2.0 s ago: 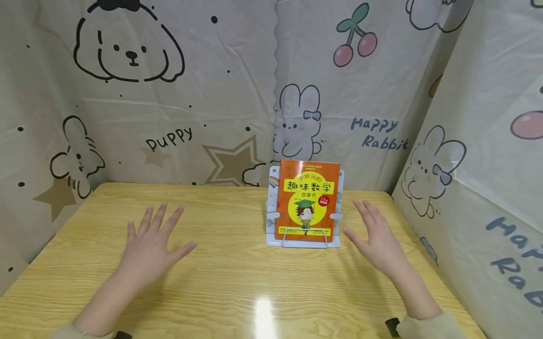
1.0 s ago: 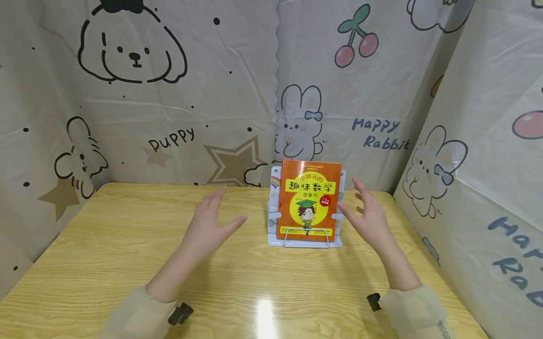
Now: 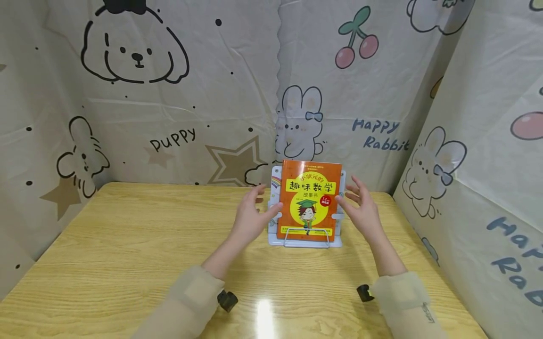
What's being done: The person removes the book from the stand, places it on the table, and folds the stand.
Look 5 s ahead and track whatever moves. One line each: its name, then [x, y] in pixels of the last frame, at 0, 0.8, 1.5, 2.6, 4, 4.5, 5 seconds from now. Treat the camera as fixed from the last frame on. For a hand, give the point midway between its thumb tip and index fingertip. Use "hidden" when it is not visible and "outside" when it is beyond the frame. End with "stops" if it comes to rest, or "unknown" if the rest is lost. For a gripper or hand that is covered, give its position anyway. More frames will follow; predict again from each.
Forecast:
orange children's math book: [309, 201] [309, 200] [309, 200] [309, 200] [309, 198] [311, 192] [310, 185]
left hand: [274, 193] [285, 194] [288, 192] [285, 193] [282, 191] [282, 186] [281, 180]

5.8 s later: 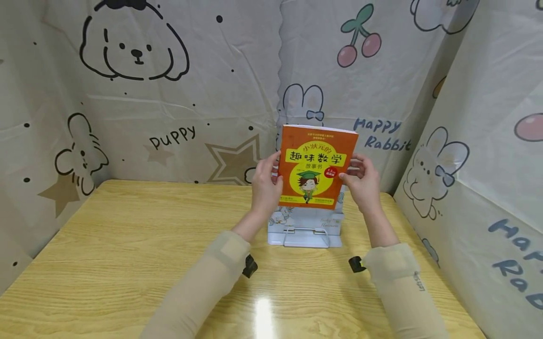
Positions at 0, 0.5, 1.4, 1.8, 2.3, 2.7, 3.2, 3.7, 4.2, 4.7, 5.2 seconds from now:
orange children's math book: [316, 167] [313, 161] [301, 151] [287, 152] [271, 159] [257, 171] [243, 182] [230, 193] [221, 205] [212, 213] [207, 220]
left hand: [281, 163] [276, 158] [260, 146] [246, 146] [232, 154] [220, 162] [207, 174] [197, 185] [190, 194] [184, 202] [180, 209]
right hand: [343, 164] [342, 159] [336, 152] [326, 153] [313, 157] [298, 165] [282, 175] [269, 186] [257, 197] [246, 203] [240, 208]

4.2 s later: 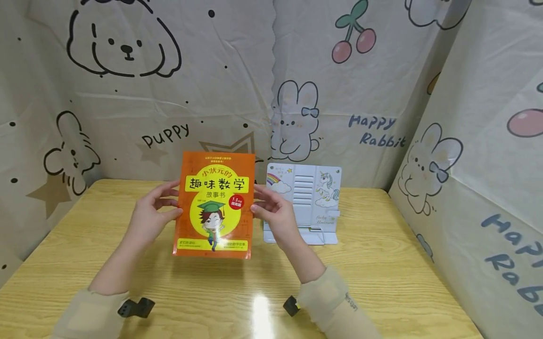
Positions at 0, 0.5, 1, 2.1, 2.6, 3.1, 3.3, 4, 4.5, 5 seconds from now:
orange children's math book: [216, 204] [207, 212] [202, 219] [195, 223] [190, 225] [188, 227] stops
left hand: [183, 193] [177, 201] [174, 208] [172, 213] [170, 214] [169, 217] [169, 218] [167, 220] [165, 213] [175, 205]
right hand: [252, 195] [241, 202] [235, 207] [227, 211] [223, 214] [221, 217] [221, 219] [219, 222] [221, 220] [237, 207]

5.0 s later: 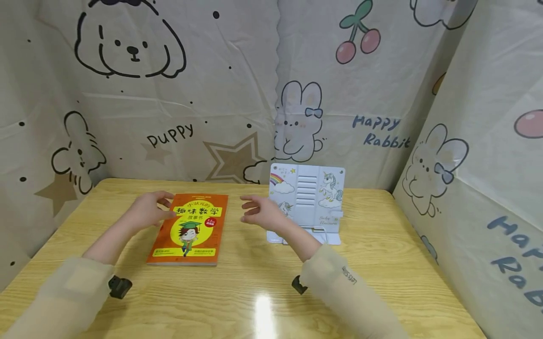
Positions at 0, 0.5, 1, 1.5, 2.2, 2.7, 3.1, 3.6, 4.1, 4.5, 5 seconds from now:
left hand: [179, 205] [192, 203] [207, 203] [225, 205] [248, 202] [261, 195] [266, 192] [271, 191] stops
right hand: [240, 207] [262, 198] [283, 195] [309, 195] [337, 193] [342, 189] [342, 188] stops

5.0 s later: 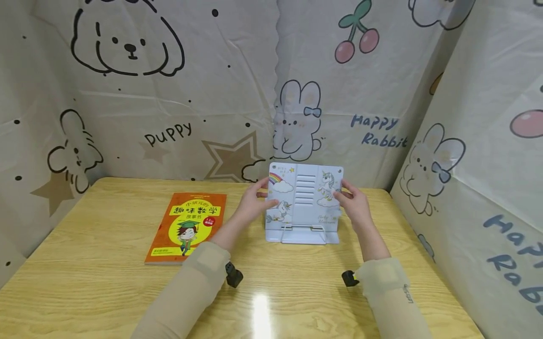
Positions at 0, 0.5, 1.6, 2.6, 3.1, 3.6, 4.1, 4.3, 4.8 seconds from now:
pale blue unicorn book stand: [304, 202] [303, 203] [302, 207] [300, 210] [299, 211] stops
left hand: [273, 188] [272, 189] [268, 190] [266, 192] [263, 195] [263, 198] [263, 201] [264, 203] [264, 207]
right hand: [337, 185] [335, 184] [333, 181] [328, 183] [325, 182] [324, 182] [322, 181] stops

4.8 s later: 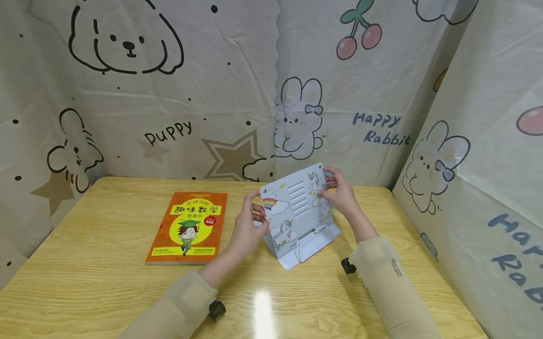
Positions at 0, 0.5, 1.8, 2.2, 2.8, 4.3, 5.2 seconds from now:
pale blue unicorn book stand: [299, 215] [297, 215] [295, 216] [294, 216] [294, 216] [289, 216] [286, 216]
left hand: [265, 206] [264, 205] [268, 195] [268, 195] [269, 196] [266, 203] [265, 207]
right hand: [319, 180] [317, 180] [304, 190] unknown

